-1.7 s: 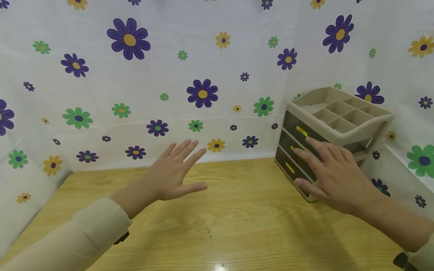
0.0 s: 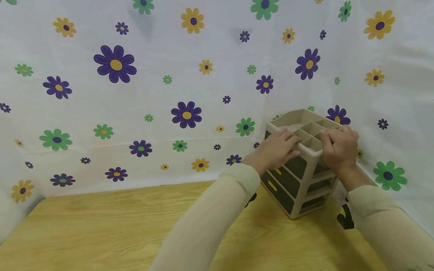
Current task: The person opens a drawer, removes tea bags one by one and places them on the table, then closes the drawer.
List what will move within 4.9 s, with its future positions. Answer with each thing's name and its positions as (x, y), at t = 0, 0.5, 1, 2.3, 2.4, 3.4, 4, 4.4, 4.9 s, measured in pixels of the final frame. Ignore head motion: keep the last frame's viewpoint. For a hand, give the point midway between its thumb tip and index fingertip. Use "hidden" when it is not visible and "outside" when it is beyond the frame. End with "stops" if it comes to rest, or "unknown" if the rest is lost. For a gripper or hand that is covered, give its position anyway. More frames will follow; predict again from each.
beige plastic drawer organizer: (304, 162) (304, 162) (284, 163) (204, 170) (203, 170) (204, 164) (202, 157) stops
translucent drawer with yellow handle: (292, 163) (293, 162) (277, 166) (208, 175) (208, 176) (204, 168) (202, 159) stops
left hand: (289, 146) (287, 146) (271, 148) (205, 160) (206, 159) (164, 138) (165, 128) (163, 129) (166, 135)
right hand: (311, 136) (311, 136) (295, 137) (224, 136) (223, 133) (228, 125) (225, 124) (225, 125) (225, 129)

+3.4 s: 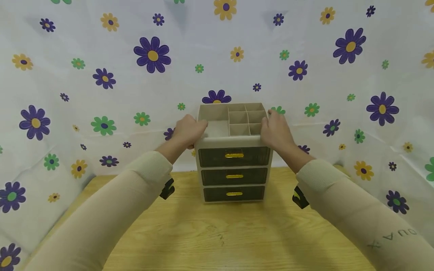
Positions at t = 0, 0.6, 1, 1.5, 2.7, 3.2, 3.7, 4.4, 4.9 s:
translucent drawer with yellow handle: (234, 156) (232, 148) (232, 148) (230, 148) (230, 148) (230, 148) (231, 149) (232, 157) (232, 162)
left hand: (196, 127) (196, 117) (194, 118) (197, 124) (195, 129) (199, 133) (199, 130) stops
right hand: (257, 115) (254, 114) (255, 114) (255, 119) (227, 147) (226, 146) (225, 148) (226, 156) (226, 163)

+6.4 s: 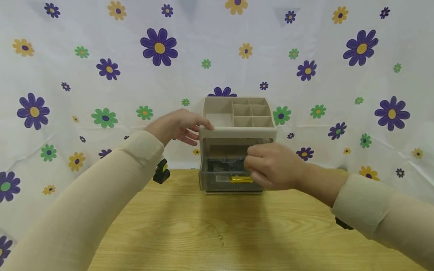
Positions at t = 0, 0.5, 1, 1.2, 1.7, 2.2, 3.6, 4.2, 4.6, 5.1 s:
black tea bag packet: hidden (253, 165) (252, 162) (256, 164) (261, 160) (271, 143) (308, 176) (293, 194) (286, 204) (280, 201)
right hand: (241, 167) (235, 155) (236, 163) (235, 157) (239, 145) (254, 123) (287, 159) (280, 177) (275, 178) (270, 200)

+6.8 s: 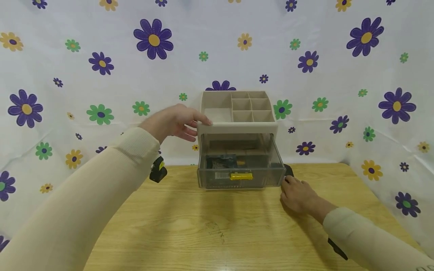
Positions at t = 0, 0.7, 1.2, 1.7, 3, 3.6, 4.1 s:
black tea bag packet: (222, 165) (222, 165) (222, 165) (222, 165) (225, 161) (245, 150) (278, 118)
right hand: (271, 183) (277, 154) (263, 136) (230, 153) (219, 157) (238, 136) (274, 105)

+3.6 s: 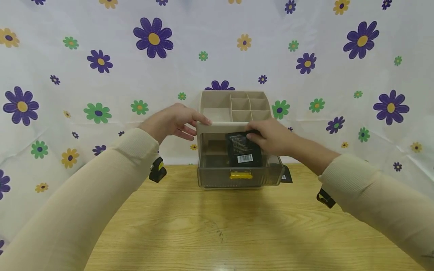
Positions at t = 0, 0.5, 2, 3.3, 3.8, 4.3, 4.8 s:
black tea bag packet: (244, 149) (278, 118) (305, 171) (301, 171) (305, 171) stops
right hand: (237, 135) (273, 106) (297, 160) (294, 162) (290, 153) (279, 142) (239, 177)

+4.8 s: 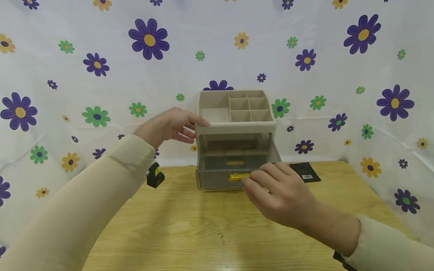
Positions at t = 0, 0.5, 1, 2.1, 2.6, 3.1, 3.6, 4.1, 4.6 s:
translucent drawer with yellow handle: (239, 165) (239, 166) (239, 165) (237, 156) (236, 155) (235, 147) (235, 142) stops
left hand: (199, 124) (199, 124) (199, 124) (200, 125) (200, 124) (199, 124) (199, 124) (190, 124) (195, 142)
right hand: (237, 179) (230, 172) (230, 171) (233, 155) (232, 154) (230, 144) (228, 141) (235, 156) (231, 161)

